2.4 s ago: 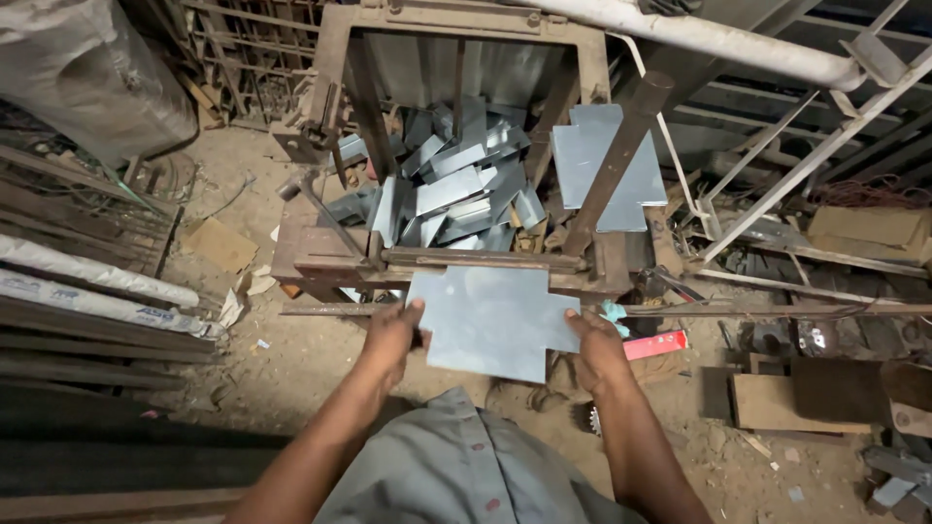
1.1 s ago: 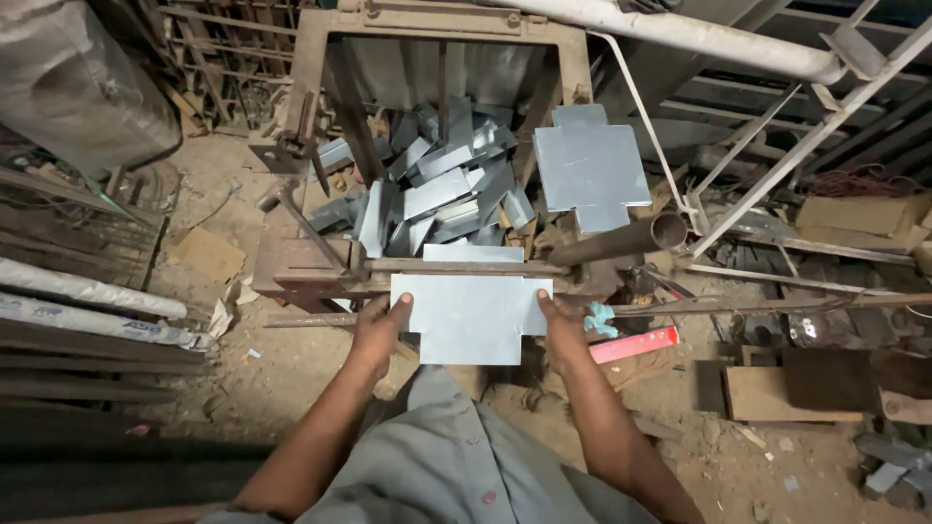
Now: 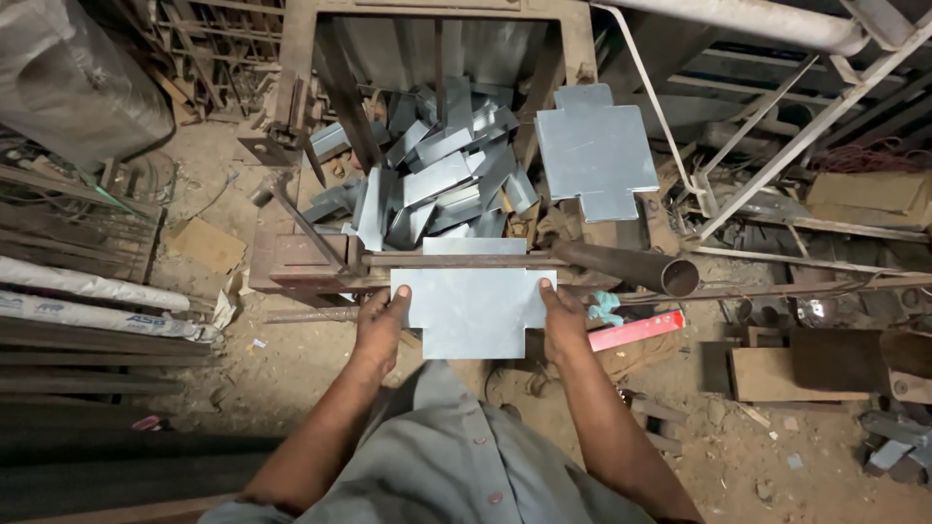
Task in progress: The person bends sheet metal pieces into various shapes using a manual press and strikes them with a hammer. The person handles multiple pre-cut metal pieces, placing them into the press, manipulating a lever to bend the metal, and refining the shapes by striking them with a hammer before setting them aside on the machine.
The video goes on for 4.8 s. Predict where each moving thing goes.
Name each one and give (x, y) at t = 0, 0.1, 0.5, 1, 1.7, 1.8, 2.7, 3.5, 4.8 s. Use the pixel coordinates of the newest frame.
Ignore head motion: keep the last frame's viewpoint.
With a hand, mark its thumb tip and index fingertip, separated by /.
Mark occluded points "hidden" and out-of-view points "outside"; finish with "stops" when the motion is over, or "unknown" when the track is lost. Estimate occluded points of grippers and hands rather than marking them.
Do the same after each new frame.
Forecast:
rusty pipe press lever: (623, 265) (623, 265) (623, 265) (623, 265) (623, 265) (623, 265) (623, 265) (638, 272) (582, 343)
left hand: (404, 290)/(413, 291) (404, 289)/(414, 291) (406, 292)/(414, 297) (390, 279)/(401, 287) (396, 282)/(408, 294) (395, 282)/(407, 294) (400, 276)/(404, 295) (479, 381)/(485, 306) (489, 357)/(482, 304)
right hand: (543, 283)/(534, 283) (543, 284)/(535, 283) (545, 281)/(537, 282) (537, 278)/(535, 279) (539, 278)/(530, 280) (538, 278)/(529, 281) (543, 274)/(541, 282) (670, 262)/(653, 273) (550, 415)/(602, 354)

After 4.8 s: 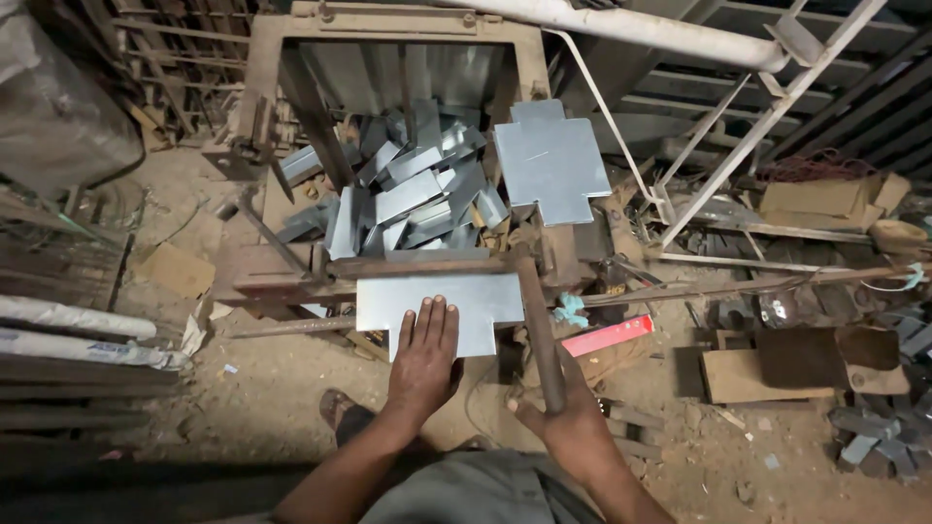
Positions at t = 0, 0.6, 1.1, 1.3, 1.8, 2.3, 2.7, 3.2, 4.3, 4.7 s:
notched galvanized sheet metal piece: (440, 303) (441, 308) (438, 314) (440, 313) (443, 307) (438, 308) (436, 307) (433, 307) (467, 255) (460, 256)
rusty pipe press lever: (542, 338) (544, 366) (544, 366) (544, 366) (544, 366) (544, 366) (544, 366) (528, 321) (553, 159) (542, 168)
left hand: (457, 358)/(447, 307) (456, 382)/(449, 312) (454, 386)/(448, 313) (454, 387)/(448, 313) (453, 383)/(450, 310) (450, 382)/(447, 309) (449, 383)/(447, 310) (446, 375)/(444, 309) (463, 255)/(451, 234) (455, 252)/(443, 222)
right hand: (512, 406)/(561, 347) (572, 406)/(588, 345) (557, 386)/(568, 314) (560, 371)/(573, 297) (559, 359)/(576, 277) (538, 370)/(558, 282) (540, 359)/(566, 271) (502, 387)/(533, 304) (542, 148)/(572, 144) (541, 192)/(567, 167)

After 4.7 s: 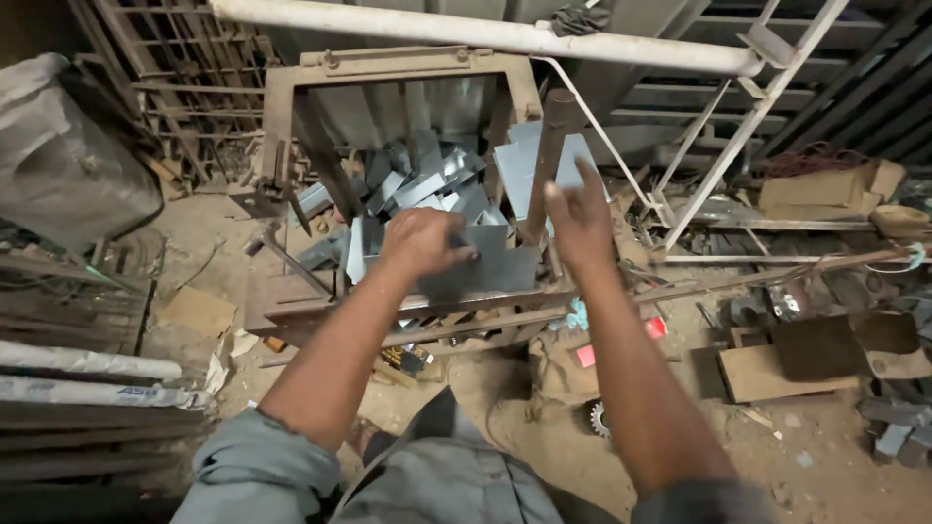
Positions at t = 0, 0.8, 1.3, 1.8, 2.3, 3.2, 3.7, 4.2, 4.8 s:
notched galvanized sheet metal piece: (479, 261) (459, 312) (433, 308) (432, 300) (419, 304) (463, 329) (465, 330) (480, 313) (455, 308)
left hand: (474, 257)/(461, 230) (410, 333)/(406, 304) (434, 418)/(439, 388) (435, 375)/(447, 355) (376, 373)/(381, 355) (394, 327)/(403, 325) (397, 326)/(405, 324) (413, 312)/(420, 311) (389, 314)/(397, 313)
right hand: (551, 195)/(572, 171) (496, 387)/(473, 362) (454, 387)/(435, 363) (454, 385)/(437, 365) (541, 317)/(536, 304) (531, 345)/(520, 345) (531, 343)/(519, 345) (554, 316)/(546, 321) (524, 299)/(515, 303)

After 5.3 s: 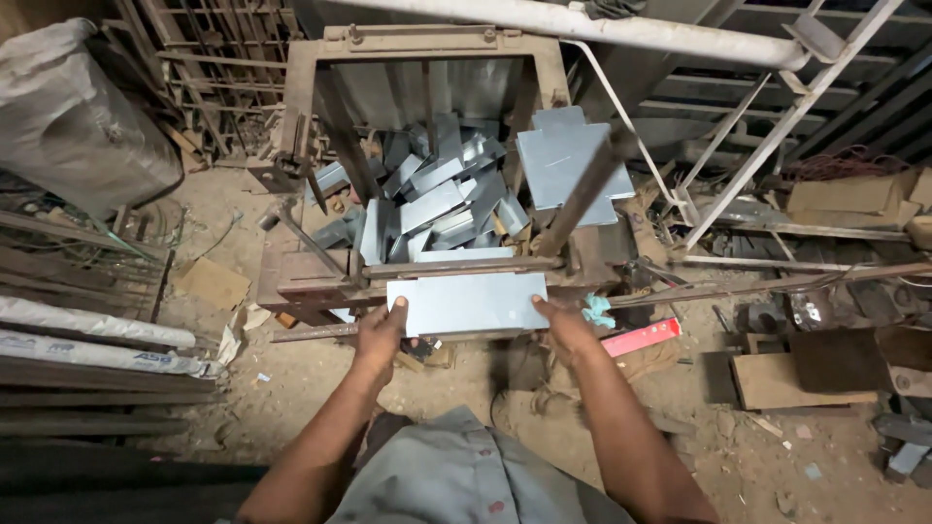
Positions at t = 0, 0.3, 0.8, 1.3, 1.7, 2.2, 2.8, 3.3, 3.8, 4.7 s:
rusty pipe press lever: (585, 192) (585, 192) (585, 192) (585, 192) (585, 192) (579, 236) (575, 339) (571, 324) (557, 325) (558, 331)
left hand: (400, 297)/(414, 305) (392, 295)/(404, 297) (387, 294)/(398, 297) (389, 291)/(401, 296) (392, 286)/(407, 296) (394, 287)/(406, 300) (381, 297)/(382, 299) (513, 301)/(486, 251) (516, 296)/(480, 248) (521, 299)/(483, 249)
right hand: (535, 297)/(526, 301) (533, 290)/(524, 292) (526, 286)/(517, 286) (528, 285)/(519, 285) (530, 283)/(523, 289) (697, 237)/(645, 221) (589, 419)/(583, 418) (551, 381)/(587, 341) (545, 391)/(566, 358) (541, 400)/(563, 370)

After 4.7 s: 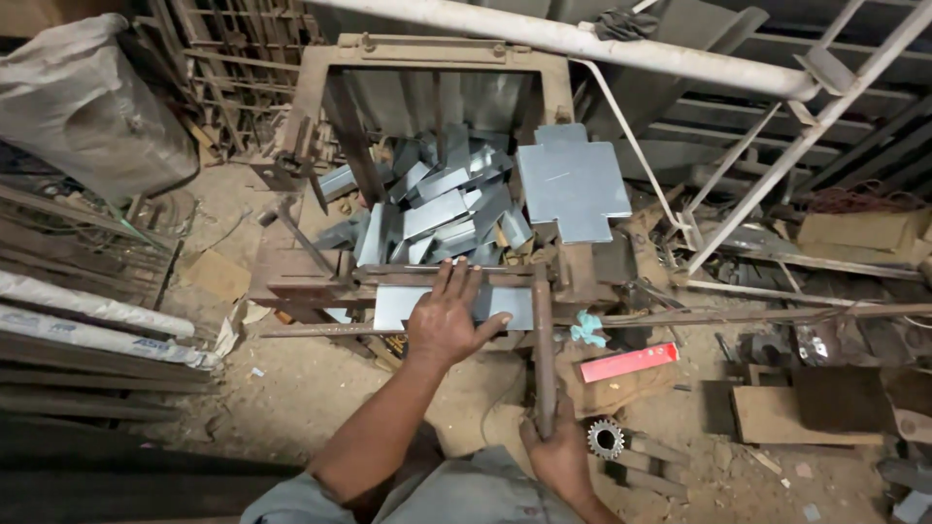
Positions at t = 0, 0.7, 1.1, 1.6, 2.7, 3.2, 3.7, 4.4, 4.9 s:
notched galvanized sheet metal piece: (453, 303) (456, 302) (456, 301) (458, 307) (475, 252) (477, 262) (460, 265) (477, 295) (462, 295)
rusty pipe press lever: (543, 352) (543, 352) (544, 352) (546, 354) (579, 229) (559, 182) stops
left hand: (508, 318)/(475, 266) (511, 315)/(477, 265) (511, 315)/(478, 266) (512, 319)/(478, 266) (504, 273)/(472, 251) (491, 289)/(473, 243) (483, 298)/(471, 255) (437, 322)/(435, 267) (412, 320)/(425, 325)
right hand: (524, 421)/(549, 392) (525, 419)/(551, 389) (526, 418)/(558, 382) (530, 421)/(554, 385) (653, 231)/(597, 223) (521, 269)/(552, 252) (511, 293)/(518, 284) (473, 383)/(453, 351) (459, 377)/(440, 350)

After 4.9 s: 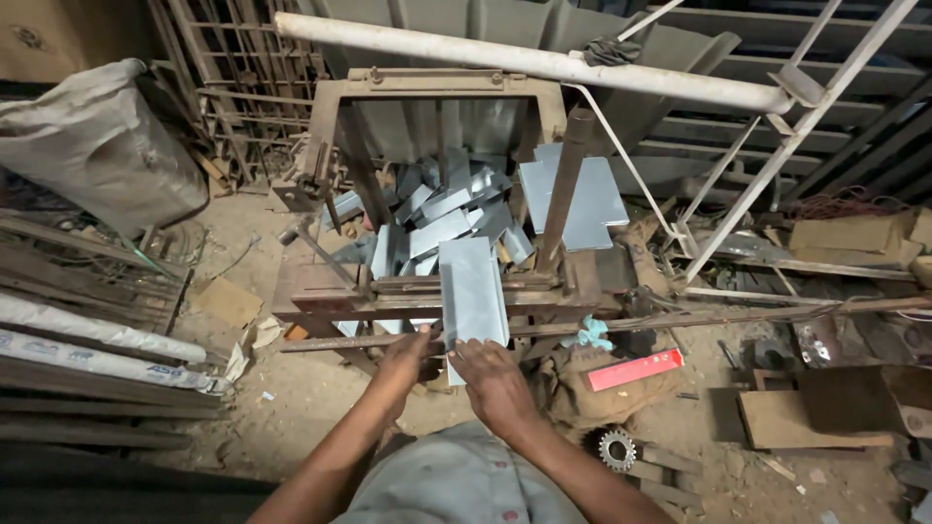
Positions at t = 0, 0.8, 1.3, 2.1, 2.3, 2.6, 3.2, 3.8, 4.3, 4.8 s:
notched galvanized sheet metal piece: (472, 303) (463, 287) (470, 291) (443, 296) (448, 299) (445, 296) (444, 303) (332, 257) (300, 233) (521, 80)
ball-peen hammer: (320, 255) (310, 244) (314, 211) (502, 259) (632, 240) (584, 270) (554, 290) (539, 301) (491, 307) (617, 288)
left hand: (424, 329)/(435, 334) (444, 326)/(449, 320) (452, 321)/(448, 316) (439, 314)/(455, 319) (434, 310)/(442, 316) (416, 296)/(429, 305) (426, 361)/(431, 332) (303, 313)/(292, 282) (253, 302)/(255, 258) (465, 144)/(476, 89)
right hand: (472, 382)/(453, 355) (312, 266)/(323, 249) (345, 245)/(348, 236) (526, 312)/(527, 297) (579, 296)/(576, 294) (572, 325)/(566, 326) (549, 343)/(547, 351) (540, 355)/(538, 359) (497, 346)/(495, 347) (593, 350)/(586, 351)

